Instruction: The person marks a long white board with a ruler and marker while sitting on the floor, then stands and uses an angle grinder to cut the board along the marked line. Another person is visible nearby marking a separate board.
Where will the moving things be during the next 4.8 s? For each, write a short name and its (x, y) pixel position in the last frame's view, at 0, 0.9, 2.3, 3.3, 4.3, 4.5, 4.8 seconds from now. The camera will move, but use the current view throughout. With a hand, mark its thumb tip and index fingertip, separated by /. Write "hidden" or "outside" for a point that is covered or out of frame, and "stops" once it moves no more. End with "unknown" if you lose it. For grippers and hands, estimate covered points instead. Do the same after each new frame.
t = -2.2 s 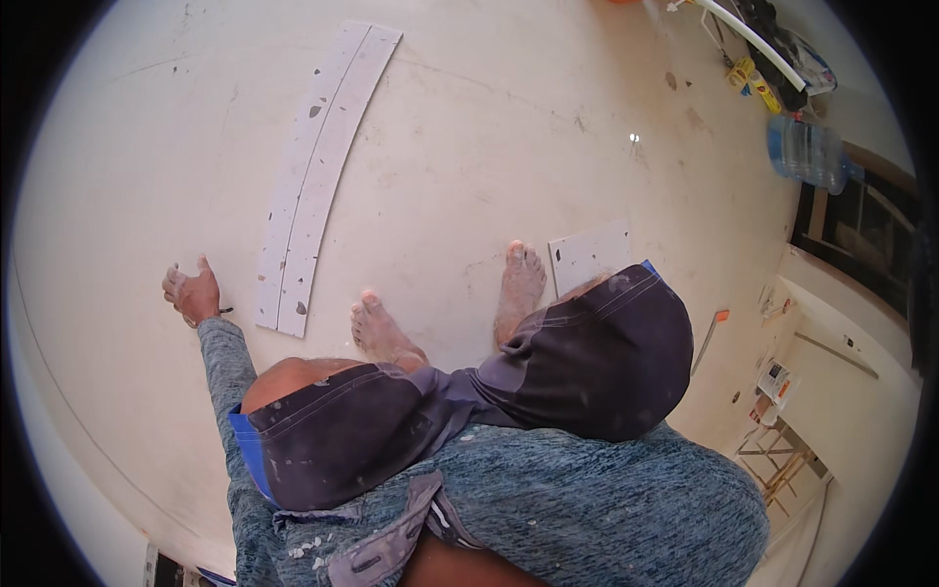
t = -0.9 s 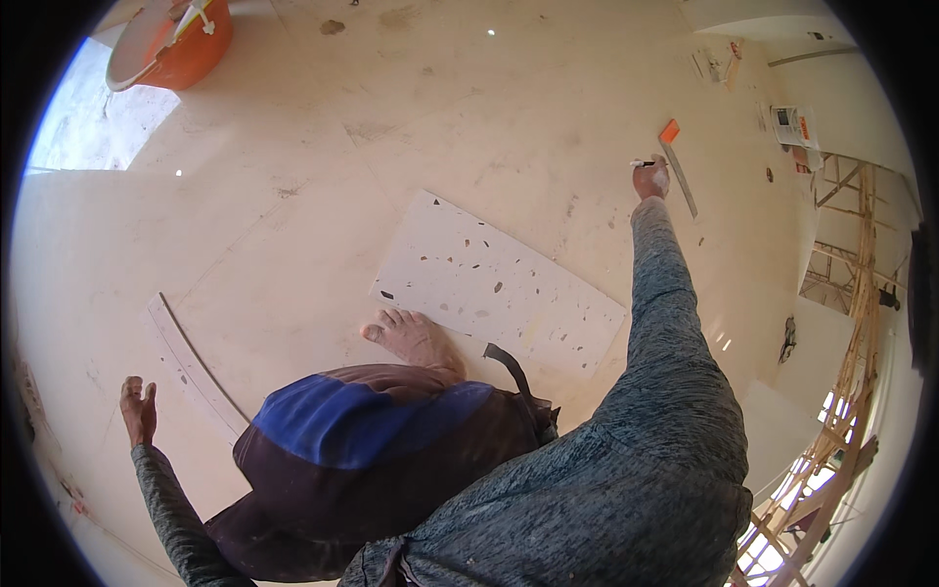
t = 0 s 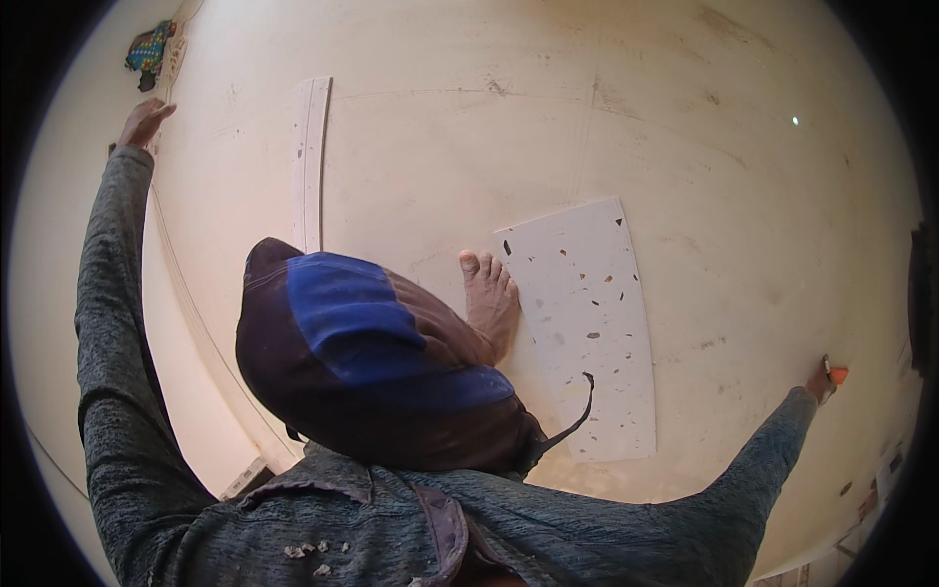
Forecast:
steel try square with orange handle: (838, 376) (162, 243) (269, 282) (274, 272) stops
black marker with white cap: (826, 367) (210, 128) (331, 259) (344, 258) (338, 252) (333, 247) (321, 231)
left hand: (149, 119)/(139, 127) (215, 173)/(168, 146) (350, 275)/(331, 276) (352, 267)/(327, 255) stops
right hand: (814, 337)/(817, 353) (202, 172)/(233, 142) (326, 260)/(320, 254) (337, 257)/(331, 253) (332, 252)/(324, 248) (324, 251)/(319, 246) (315, 240)/(312, 234)

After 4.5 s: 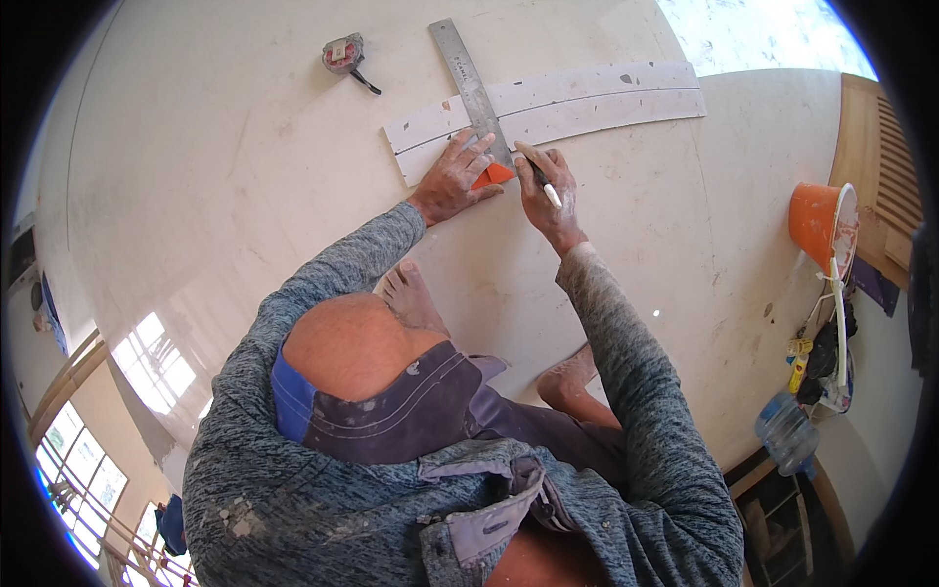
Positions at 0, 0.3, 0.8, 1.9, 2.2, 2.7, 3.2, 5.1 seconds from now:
steel try square with orange handle: (477, 106) (477, 105) (478, 106) (476, 109) (476, 105) (478, 106) (479, 104) (593, 245)
black marker with white cap: (540, 179) (544, 148) (541, 149) (535, 145) (533, 137) (543, 153) (546, 160) (668, 257)
left hand: (496, 192)/(491, 158) (497, 192)/(495, 157) (498, 191)/(496, 158) (495, 192)/(490, 155) (501, 188)/(489, 156) (500, 188)/(490, 154) (500, 187)/(489, 155) (528, 287)/(535, 279)
right hand: (520, 163)/(520, 150) (522, 139)/(523, 129) (518, 139)/(521, 129) (511, 137)/(513, 127) (509, 130)/(510, 122) (519, 147)/(520, 140) (524, 155)/(525, 150) (631, 236)/(631, 222)

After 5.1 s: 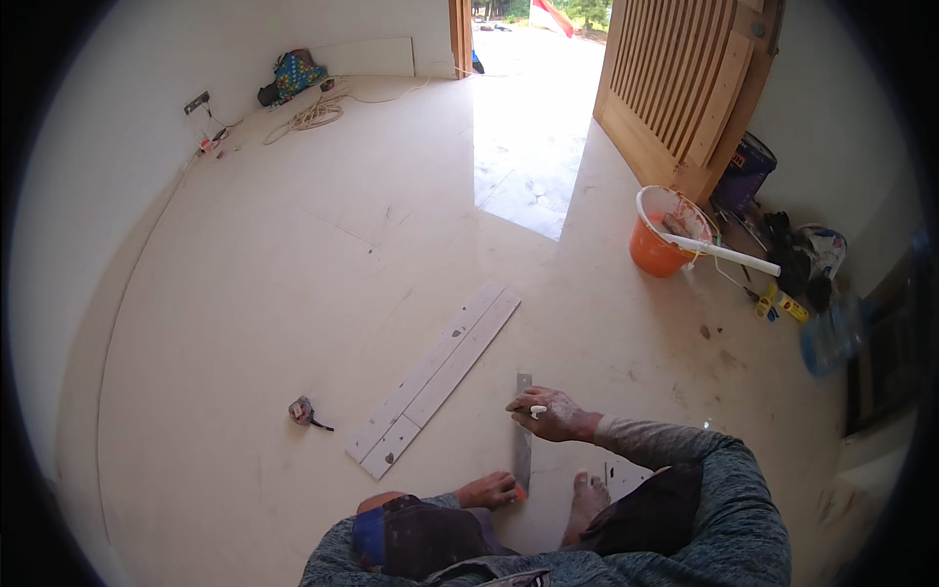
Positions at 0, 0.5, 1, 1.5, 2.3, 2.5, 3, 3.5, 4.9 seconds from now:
long white speckled tile board: (439, 376) (439, 376) (439, 376) (439, 376) (439, 376) (439, 376) (439, 376) (439, 376) (514, 314)
black marker with white cap: (531, 409) (524, 405) (516, 429) (538, 380) (517, 393) (517, 389) (601, 405) (594, 416) (594, 416)
grey and red tape measure: (301, 411) (301, 411) (301, 411) (301, 411) (301, 411) (301, 411) (306, 401) (456, 419) hidden
left hand: (511, 501)/(513, 493) (511, 444)/(499, 422) (504, 417)/(503, 418) (451, 388)/(457, 395) (481, 405)/(489, 411) (481, 404)/(485, 407) (324, 413)/(300, 390) (458, 435)/(457, 410) (405, 422)/(402, 309)
right hand: (517, 418)/(513, 411) (526, 429)/(530, 420) (529, 438)/(534, 432) (533, 396)/(539, 393) (503, 402)/(501, 400) (512, 392)/(510, 399) (604, 410)/(612, 400) (513, 367)/(498, 339) (581, 344)/(516, 272)

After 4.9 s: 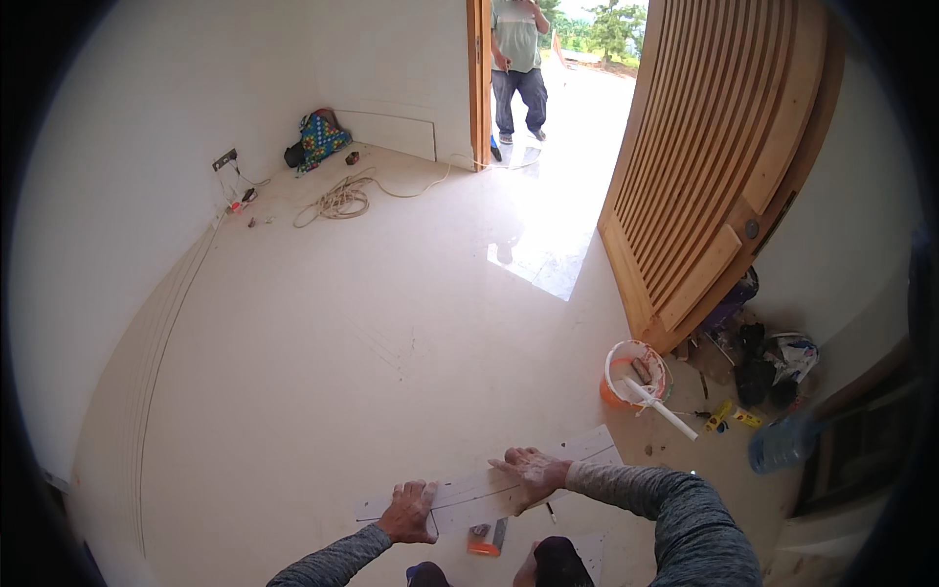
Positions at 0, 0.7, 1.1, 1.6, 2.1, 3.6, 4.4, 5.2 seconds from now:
long white speckled tile board: (487, 495) (600, 450) (624, 315) (620, 181) (579, 110) (572, 61) (552, 44) (530, 39)
left hand: (434, 534)/(433, 484) (519, 446)/(556, 350) (530, 359)/(507, 329) (521, 257)/(496, 260) (502, 228)/(486, 246) (542, 94)/(535, 101) (551, 50)/(542, 54) (536, 44)/(524, 48)
right hand: (517, 510)/(493, 464) (638, 430)/(629, 440) (678, 329)/(671, 343) (652, 184)/(652, 200) (602, 111)/(602, 123) (583, 62)/(582, 67) (561, 47)/(560, 50) (536, 43)/(534, 44)

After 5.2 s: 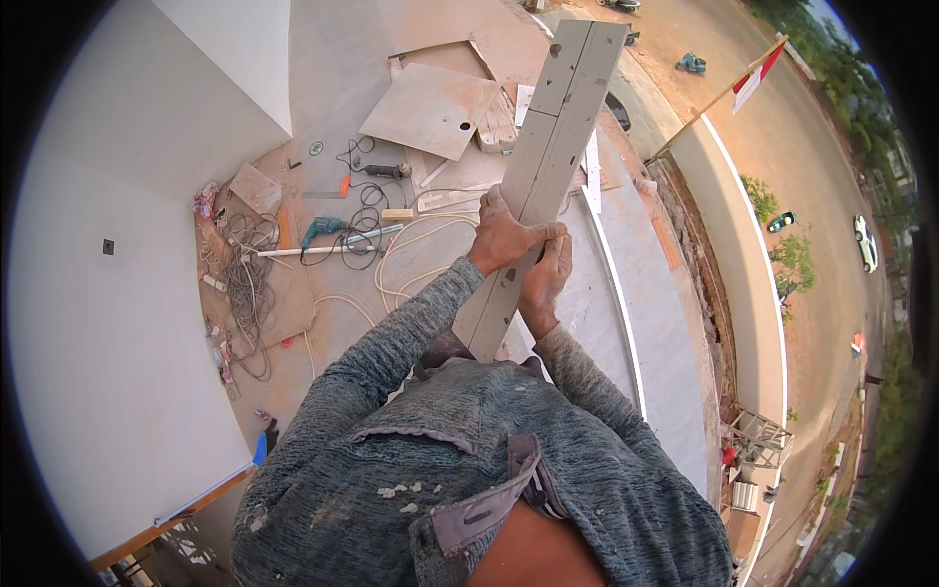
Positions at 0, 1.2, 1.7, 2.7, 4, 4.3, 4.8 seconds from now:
long white speckled tile board: (540, 183) (506, 122) (502, 130) stops
teal and black angle grinder: (567, 162) (567, 162) (570, 161) (556, 141) (550, 136) stops
left hand: (559, 233)/(500, 193) (505, 151)/(484, 125) (500, 151)/(486, 126) (556, 174)/(549, 160) (509, 157)/(495, 129) stops
right hand: (557, 231)/(539, 230) (577, 181)/(588, 182) (567, 171)/(568, 174) (557, 146)/(557, 145) (549, 147)/(554, 141) stops

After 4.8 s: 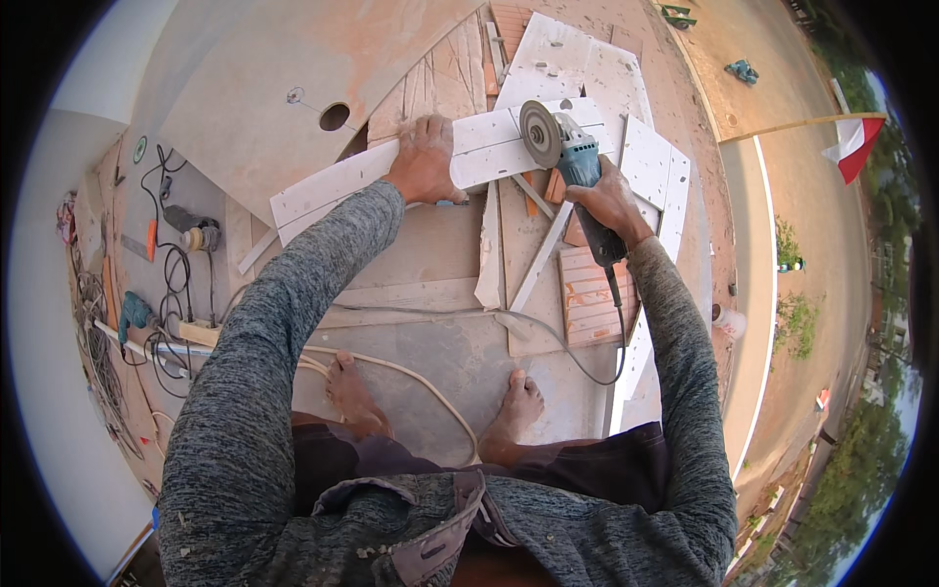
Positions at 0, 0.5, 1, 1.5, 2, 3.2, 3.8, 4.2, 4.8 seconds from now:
teal and black angle grinder: (580, 176) (579, 173) (579, 168) (574, 160) (570, 150) (569, 150) (576, 168) (582, 185) (588, 205)
right hand: (571, 194)/(586, 175) (568, 193)/(587, 173) (566, 187)/(587, 166) (562, 180)/(583, 161) (557, 169)/(579, 152) (555, 168)/(579, 150) (564, 190)/(585, 172) (569, 206)/(589, 184) (576, 227)/(595, 202)

